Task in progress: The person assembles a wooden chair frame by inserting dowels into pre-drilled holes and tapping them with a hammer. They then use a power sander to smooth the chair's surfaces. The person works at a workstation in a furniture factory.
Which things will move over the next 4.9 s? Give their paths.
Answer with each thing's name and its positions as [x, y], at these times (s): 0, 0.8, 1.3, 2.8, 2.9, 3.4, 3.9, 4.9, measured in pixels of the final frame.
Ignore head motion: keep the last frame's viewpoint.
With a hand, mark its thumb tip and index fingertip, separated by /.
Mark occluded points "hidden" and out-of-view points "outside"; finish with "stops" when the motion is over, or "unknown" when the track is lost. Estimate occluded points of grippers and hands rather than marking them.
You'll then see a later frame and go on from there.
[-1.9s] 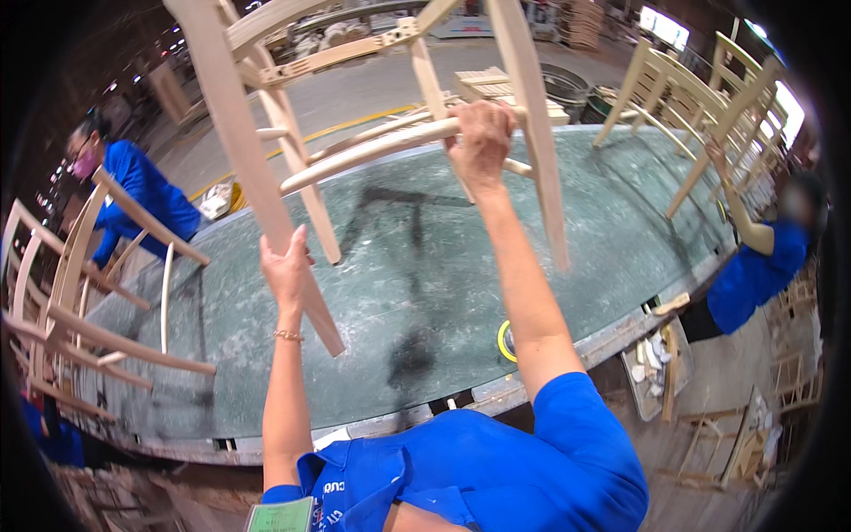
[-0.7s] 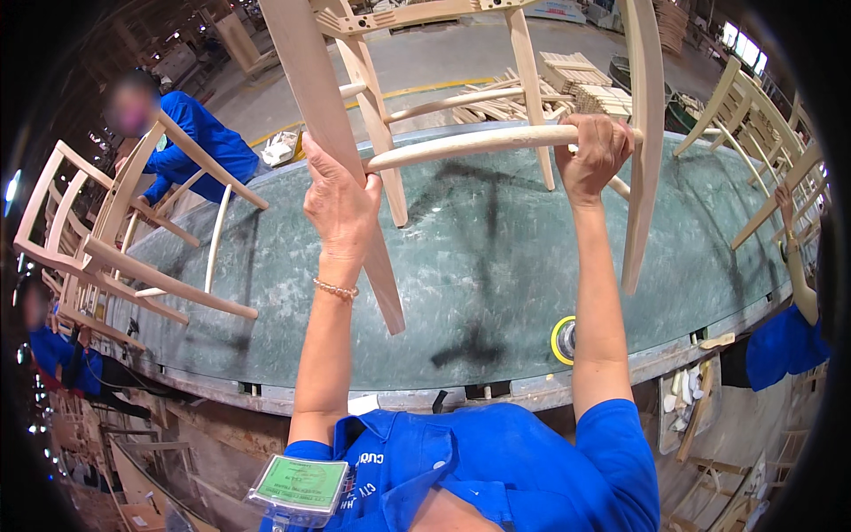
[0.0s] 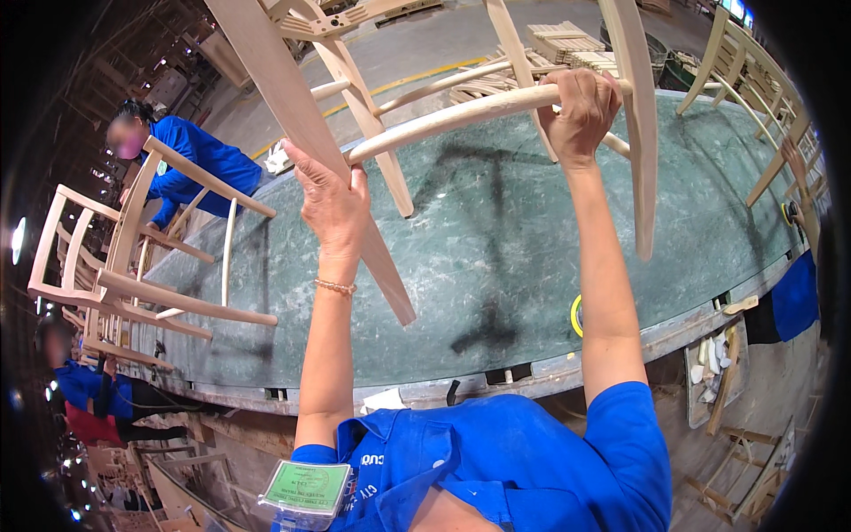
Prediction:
wooden chair frame: [425, 53] [434, 69] [407, 46] [455, 33] [456, 33] [424, 20] [412, 1] outside
left hand: [354, 169]/[279, 142] [364, 167]/[342, 160] [371, 195]/[359, 197] [375, 220]/[360, 214] [375, 220]/[362, 214] [375, 227]/[363, 221] [385, 231]/[362, 220] outside
right hand: [541, 84]/[550, 82] [542, 77]/[548, 70] [508, 34]/[504, 15] [512, 49]/[513, 46] [515, 51]/[516, 48] [510, 57]/[516, 51] [530, 62]/[532, 55] [546, 76]/[547, 69]

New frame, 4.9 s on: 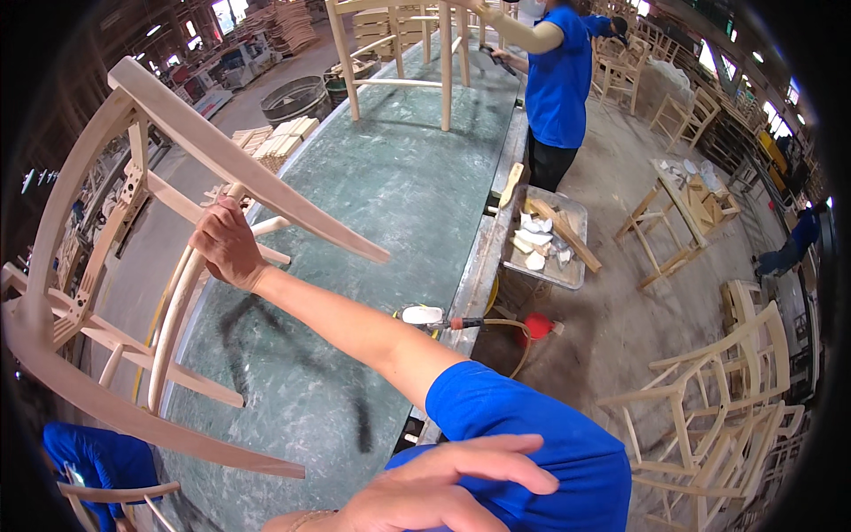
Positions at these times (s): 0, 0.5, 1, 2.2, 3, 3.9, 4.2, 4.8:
wooden chair frame: [120, 246] [123, 237] [125, 344] [134, 242] [206, 225] [198, 248] stops
left hand: outside [212, 449]/[147, 339] unknown
right hand: [203, 243]/[197, 240] [214, 247]/[213, 241] [231, 261]/[223, 248] [292, 269]/[300, 262] [340, 241]/[331, 227] [337, 254]/[327, 235] stops

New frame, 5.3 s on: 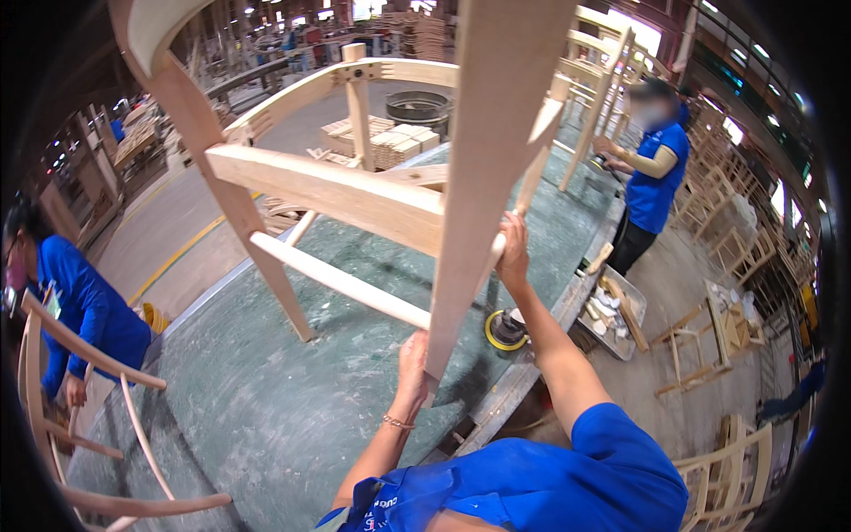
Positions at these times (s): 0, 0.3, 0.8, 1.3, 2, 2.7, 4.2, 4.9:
wooden chair frame: [379, 173] [377, 167] [393, 156] [394, 152] [402, 156] [391, 135] [402, 130] [319, 151]
left hand: [424, 332]/[435, 332] [421, 327]/[440, 331] [439, 350]/[424, 330] [461, 351]/[433, 328] [459, 352]/[433, 327] [465, 348]/[436, 319] [452, 364]/[436, 336] [338, 360]/[284, 330]
right hand: [497, 240]/[499, 226] [493, 241]/[497, 228] [494, 233]/[505, 210] [488, 244]/[509, 223] [499, 239]/[512, 225] [488, 234]/[501, 216] [495, 246]/[502, 226] [466, 270]/[471, 268]

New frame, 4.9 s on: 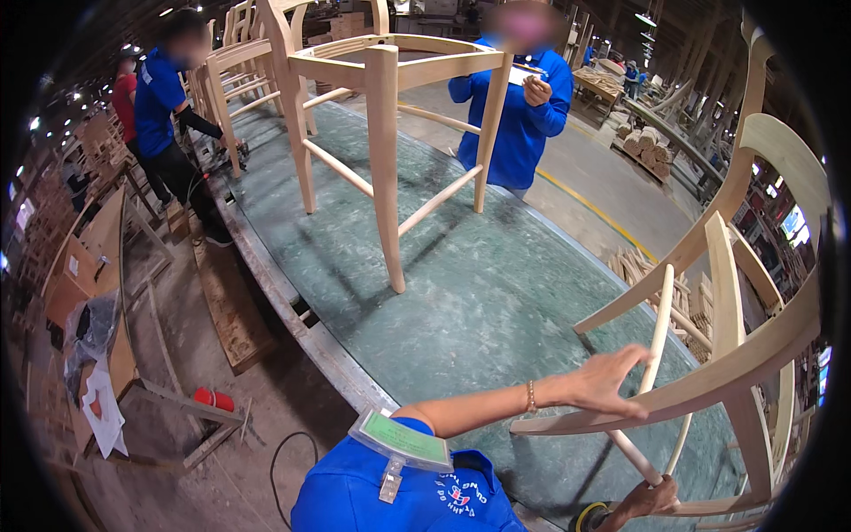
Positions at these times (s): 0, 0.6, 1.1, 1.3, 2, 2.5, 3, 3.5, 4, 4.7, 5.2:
wooden chair frame: [731, 319] [737, 408] [748, 440] [746, 439] [745, 440] [745, 439] [744, 440] [746, 432] [747, 435] [744, 413] [753, 448]
left hand: [639, 410]/[650, 360] [741, 259]/[741, 230] [765, 343]/[773, 327] [766, 344]/[771, 325] [768, 347]/[771, 319] [766, 346]/[767, 317] [763, 340]/[764, 319] [773, 360]/[773, 340] [775, 385]/[783, 363] [781, 365]/[789, 347] [780, 362]/[784, 345]
right hand: [661, 476]/[664, 479] [656, 486]/[661, 486] [665, 493]/[669, 495] [665, 493]/[669, 495] [665, 493]/[670, 494] [665, 492]/[670, 494] [665, 493]/[670, 494] [662, 494]/[669, 495] [663, 494]/[669, 495] [662, 496]/[672, 495] [649, 505]/[673, 501]

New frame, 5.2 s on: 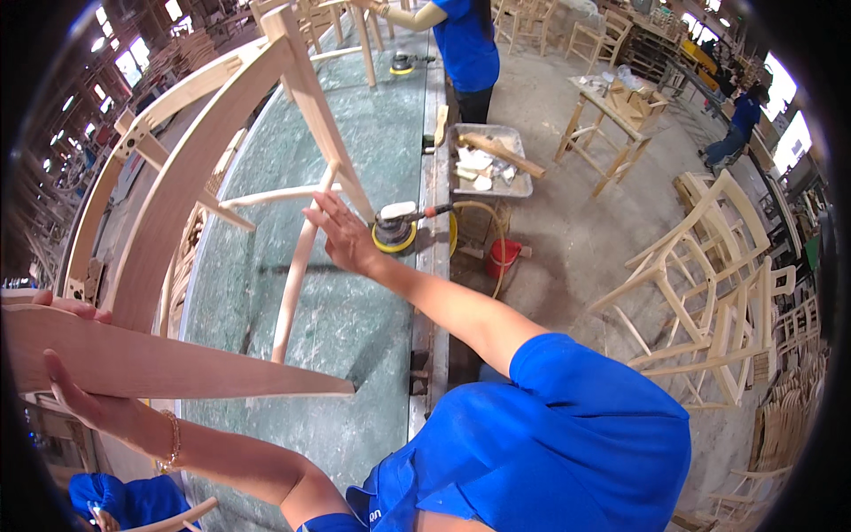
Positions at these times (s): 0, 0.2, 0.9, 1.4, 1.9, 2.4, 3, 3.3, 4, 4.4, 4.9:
wooden chair frame: [166, 199] [178, 188] [123, 286] [182, 227] [186, 222] [205, 138] [225, 58] [233, 81] [280, 119] [337, 55] [311, 107]
left hand: [48, 351]/[50, 293] [53, 348]/[56, 292] [46, 409]/[51, 374] [222, 383]/[205, 386] [265, 418]/[250, 395] [264, 398]/[258, 396] [212, 279]/[207, 266] [199, 277]/[198, 260] [337, 245]/[345, 228] [347, 177]/[345, 180] [341, 177]/[343, 185]
right hand: [328, 237]/[308, 211] [387, 258]/[373, 244] [578, 326]/[576, 330] [485, 208]/[479, 211] [359, 149]/[350, 125] [310, 147]/[304, 136] [348, 26]/[352, 14] [326, 16]/outside [309, 56]/[313, 43] [341, 69]/[342, 51] [525, 122]/[524, 121]

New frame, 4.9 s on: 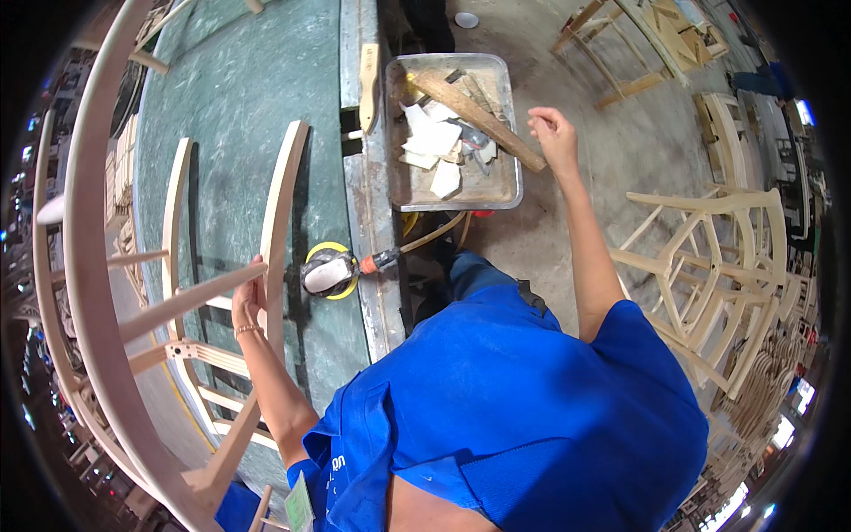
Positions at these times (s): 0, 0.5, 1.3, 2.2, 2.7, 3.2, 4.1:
wooden chair frame: [166, 313] [176, 298] [178, 336] [153, 320] stops
metal chisel: hidden hidden hidden [461, 96] [311, 132] [232, 187] [246, 215]
curved brown wooden stick: [479, 120] [458, 106] [434, 132] [434, 132] [434, 132] [434, 132] [413, 102]
left hand: [255, 256]/[262, 257] [265, 266]/[271, 266] [262, 265]/[267, 264] [260, 244]/[268, 244] [269, 170]/[288, 170] [245, 209]/[250, 194] [259, 241]/[262, 230]
right hand: [526, 118]/[524, 111] [480, 144]/[486, 119] [435, 96]/[434, 94] [477, 104]/[482, 94] [296, 123]/[309, 127] [377, 131]/[383, 119] [423, 124]/[424, 107]

